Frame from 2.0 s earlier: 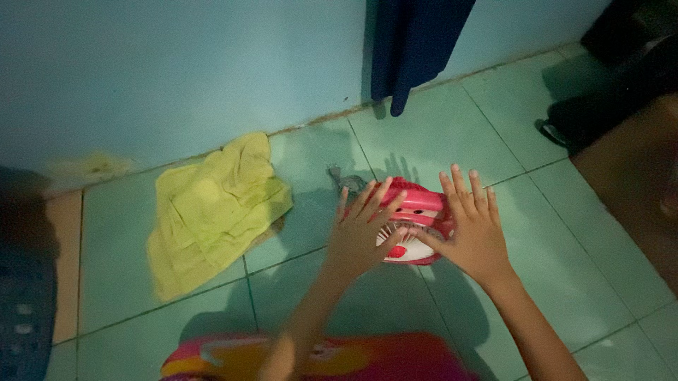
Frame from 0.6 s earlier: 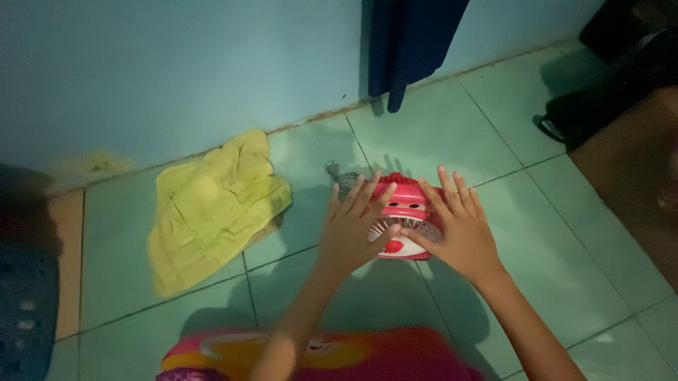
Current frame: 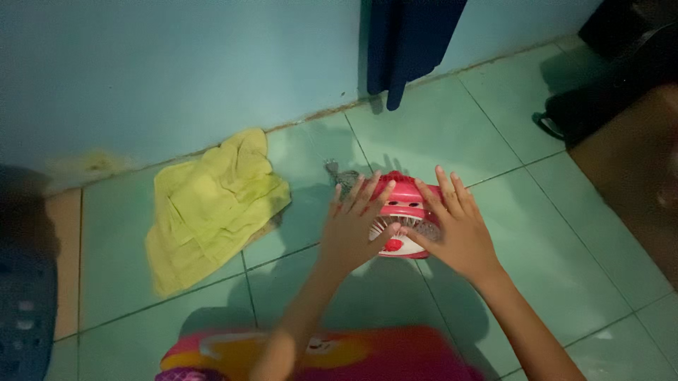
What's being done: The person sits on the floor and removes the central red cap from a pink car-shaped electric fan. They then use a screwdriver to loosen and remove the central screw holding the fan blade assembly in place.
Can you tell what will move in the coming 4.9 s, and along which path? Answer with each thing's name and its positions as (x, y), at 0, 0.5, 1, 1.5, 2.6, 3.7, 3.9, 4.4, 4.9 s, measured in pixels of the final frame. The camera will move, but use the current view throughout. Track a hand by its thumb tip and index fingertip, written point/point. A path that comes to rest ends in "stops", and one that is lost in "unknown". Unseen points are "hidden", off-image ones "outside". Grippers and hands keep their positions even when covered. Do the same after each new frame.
pink car-shaped electric fan: (403, 216) (403, 216) (397, 218) (391, 219) (389, 242) (400, 224) (403, 231) (396, 253) (396, 252)
left hand: (398, 226)/(390, 184) (396, 226)/(390, 184) (394, 226)/(380, 183) (353, 218)/(336, 196) (356, 253)/(335, 234) (374, 182)/(361, 179) (372, 192)/(358, 191) (350, 235)/(332, 224) (349, 232)/(339, 224)
right hand: (401, 234)/(418, 182) (402, 235)/(418, 184) (413, 229)/(424, 185) (438, 240)/(455, 213) (444, 265)/(452, 253) (444, 212)/(457, 232) (447, 218)/(460, 235) (441, 233)/(451, 244) (440, 233)/(451, 248)

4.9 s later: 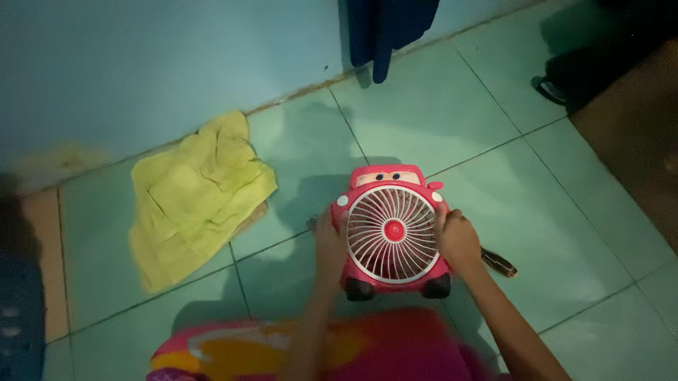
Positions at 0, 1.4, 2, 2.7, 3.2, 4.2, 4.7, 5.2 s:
pink car-shaped electric fan: (394, 230) (415, 237) (414, 240) (411, 225) (417, 226) (395, 239) (394, 244) (393, 244)
gray bundled power cord with plug: (315, 224) (315, 224) (330, 254) (315, 260) (317, 274) (309, 305) stops
left hand: (345, 213)/(335, 205) (428, 228)/(399, 210) (350, 270)/(343, 246) (337, 276)/(337, 250) (339, 275)/(326, 244) (347, 247)/(337, 247) (344, 246)/(332, 239) (346, 244)/(333, 239)
right hand: (439, 207)/(450, 222) (391, 249)/(422, 210) (395, 257)/(400, 218) (360, 233)/(352, 209) (465, 249)/(477, 237) (447, 230)/(451, 221) (444, 240)/(447, 236) (447, 240)/(453, 237)

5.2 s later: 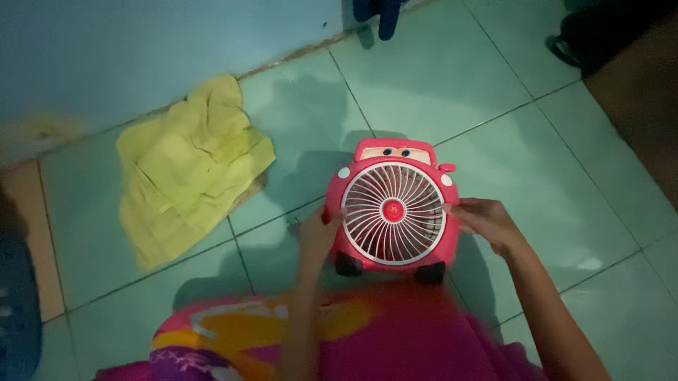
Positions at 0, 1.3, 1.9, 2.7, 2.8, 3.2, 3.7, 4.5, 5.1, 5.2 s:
gray bundled power cord with plug: (297, 225) (297, 225) (297, 225) (297, 225) (297, 225) (297, 225) (297, 225) (309, 276) (299, 271) (299, 271)
left hand: (344, 210)/(331, 206) (403, 238)/(362, 183) (410, 231)/(358, 181) (403, 230)/(372, 182) (404, 229)/(374, 180) (391, 229)/(371, 178) (337, 205)/(327, 192) (321, 261)/(318, 245) (313, 224)/(288, 204) (332, 204)/(312, 185)
right hand: (450, 207)/(456, 203) (380, 215)/(405, 208) (378, 208)/(400, 181) (385, 212)/(401, 192) (389, 215)/(404, 193) (382, 213)/(392, 190) (410, 224)/(425, 195) (386, 263)/(392, 223) (405, 225)/(423, 202) (405, 216)/(425, 203)

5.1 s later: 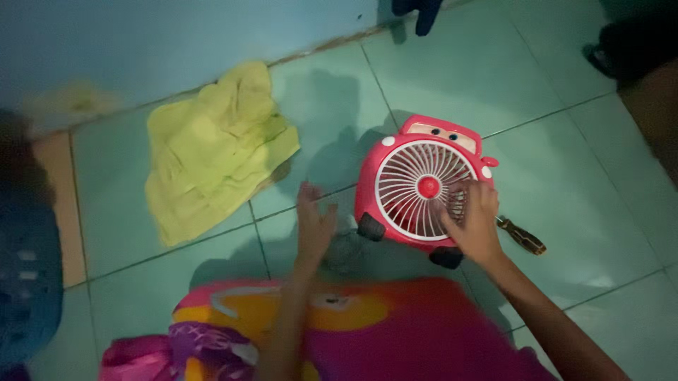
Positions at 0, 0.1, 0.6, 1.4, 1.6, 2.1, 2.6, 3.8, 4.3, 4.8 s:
left hand: (339, 203)/(316, 182) (361, 184)/(342, 163) (400, 176)/(405, 153) (404, 188)/(407, 163) (398, 187)/(403, 159) (405, 204)/(393, 182) (374, 165)/(362, 151) (377, 207)/(367, 193) (367, 192)/(363, 169) (382, 170)/(380, 142)
right hand: (434, 208)/(453, 187) (435, 200)/(455, 188) (409, 188)/(426, 176) (418, 203)/(424, 179) (406, 201)/(432, 181) (411, 182)/(433, 173) (415, 181)/(430, 181) (408, 190)/(431, 176) stops

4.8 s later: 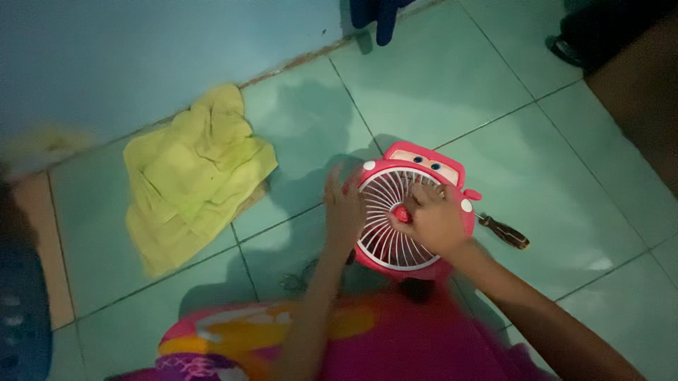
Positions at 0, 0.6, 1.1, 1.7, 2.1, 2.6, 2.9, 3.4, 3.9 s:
left hand: (362, 197)/(356, 169) (379, 231)/(370, 213) (373, 207)/(348, 181) (370, 200)/(370, 182) (364, 210)/(358, 200) (383, 237)/(356, 214) (380, 211)/(370, 183) (378, 206)/(368, 190) (383, 244)/(361, 235)
right hand: (391, 218)/(409, 204) (387, 221)/(406, 202) (387, 221)/(405, 206) (387, 234)/(399, 206) (394, 232)/(406, 204) (390, 224)/(408, 206) stops

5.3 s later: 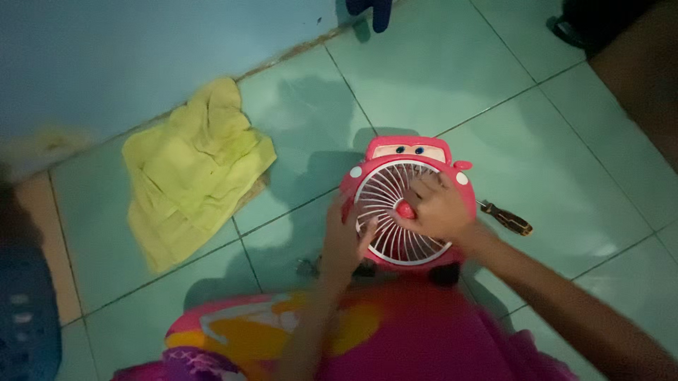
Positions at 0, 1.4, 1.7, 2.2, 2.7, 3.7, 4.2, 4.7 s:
left hand: (376, 221)/(359, 202) (376, 225)/(359, 211) (379, 227)/(361, 213) (366, 219)/(361, 208) (364, 214)/(359, 207) (358, 211)/(359, 206) (365, 213)/(359, 209) (359, 206)/(361, 196)
right hand: (394, 216)/(411, 199) (396, 217)/(412, 201) (399, 219)/(414, 203) (402, 227)/(414, 201) (405, 218)/(417, 197) (390, 213)/(416, 200) (403, 212)/(409, 193) (398, 203)/(411, 178)

